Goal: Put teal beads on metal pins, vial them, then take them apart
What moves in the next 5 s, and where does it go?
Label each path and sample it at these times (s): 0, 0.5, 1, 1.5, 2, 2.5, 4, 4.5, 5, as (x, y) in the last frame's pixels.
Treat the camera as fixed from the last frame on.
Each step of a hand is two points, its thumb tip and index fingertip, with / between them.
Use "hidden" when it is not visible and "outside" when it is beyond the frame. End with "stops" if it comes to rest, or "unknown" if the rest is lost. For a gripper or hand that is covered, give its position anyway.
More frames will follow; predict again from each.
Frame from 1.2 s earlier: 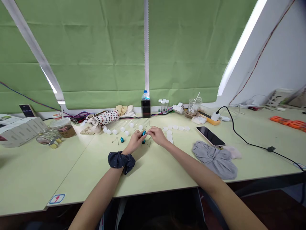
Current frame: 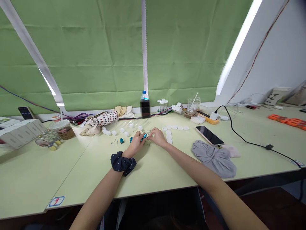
teal bead: (145, 136) (144, 136) (144, 136) (143, 135) (143, 135) (143, 137) (153, 128) hidden hidden
teal bead: hidden hidden hidden hidden hidden hidden (133, 135) (145, 133) (143, 132)
left hand: (147, 138)/(148, 138) (145, 138)/(146, 137) (146, 138)/(146, 137) (145, 137)/(145, 136) (144, 138)/(144, 137) (143, 138)/(145, 135) (136, 134)/(137, 131) (144, 132)/(147, 134) (145, 134)/(144, 132)

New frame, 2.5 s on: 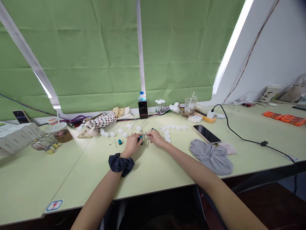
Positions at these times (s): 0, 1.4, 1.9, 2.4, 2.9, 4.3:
teal bead: (141, 137) (151, 129) hidden hidden hidden hidden
teal bead: hidden (131, 136) (143, 133) (141, 132) (141, 132) (144, 135)
left hand: (142, 139)/(143, 136) (134, 135)/(135, 132) (142, 133)/(145, 135) (143, 135)/(142, 133) (142, 135)/(141, 132) (145, 138)/(145, 135)

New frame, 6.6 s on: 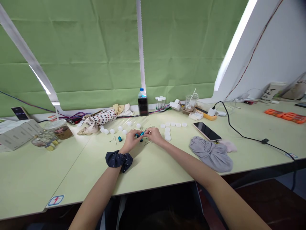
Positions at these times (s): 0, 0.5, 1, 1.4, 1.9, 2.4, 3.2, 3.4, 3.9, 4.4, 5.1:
teal bead: (142, 134) (140, 133) (133, 129) (122, 127) (121, 129) (130, 134) (139, 133) stops
teal bead: (141, 141) (141, 141) (141, 141) (141, 141) (141, 141) (143, 134) stops
left hand: (144, 135)/(143, 133) (140, 133)/(143, 132) (135, 129)/(136, 127) (126, 125)/(123, 125) (126, 127)/(124, 127) (137, 134)/(138, 131) (144, 133)/(145, 129) stops
right hand: (143, 135)/(145, 136) (147, 134)/(145, 132) (150, 131)/(149, 131) (155, 131)/(156, 132) (145, 133)/(145, 130) (142, 137)/(143, 135) (143, 132)/(143, 130) (143, 132)/(142, 130) (144, 128)/(144, 132) (143, 132)/(144, 131) (143, 131)/(144, 130)

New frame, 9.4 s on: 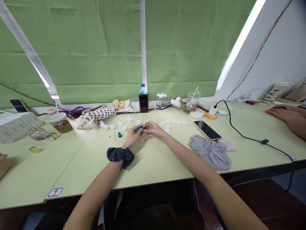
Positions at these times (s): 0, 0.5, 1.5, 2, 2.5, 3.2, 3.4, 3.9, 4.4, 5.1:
teal bead: (140, 128) (140, 128) (139, 127) (139, 128) (138, 128) (139, 128) (138, 128) (120, 127) hidden hidden
left hand: (143, 129)/(144, 125) (143, 129)/(144, 125) (143, 128)/(144, 125) (143, 128)/(144, 125) (143, 128)/(143, 126) (142, 128)/(143, 126) (142, 128)/(143, 125) (125, 129)/(125, 127) (125, 137)/(126, 136) (123, 127)/(123, 126)
right hand: (143, 128)/(145, 127) (143, 128)/(144, 128) (143, 127)/(144, 126) (144, 125)/(144, 129) (142, 126)/(144, 128) (143, 126)/(144, 128) (144, 126)/(145, 126) (159, 126)/(155, 125) (159, 128)/(155, 126) (154, 122)/(152, 121)

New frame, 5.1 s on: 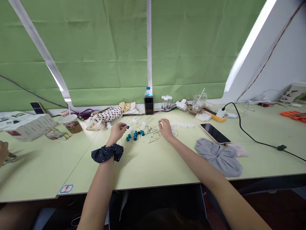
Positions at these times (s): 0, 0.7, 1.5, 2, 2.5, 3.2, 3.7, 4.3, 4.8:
teal bead: (128, 127) (136, 133) (148, 134) stops
left hand: (129, 128)/(129, 127) (134, 139)/(137, 136) (149, 130)/(146, 131) stops
right hand: (160, 124)/(157, 123) (149, 133)/(147, 134) (147, 129)/(149, 131) (147, 129)/(148, 129) stops

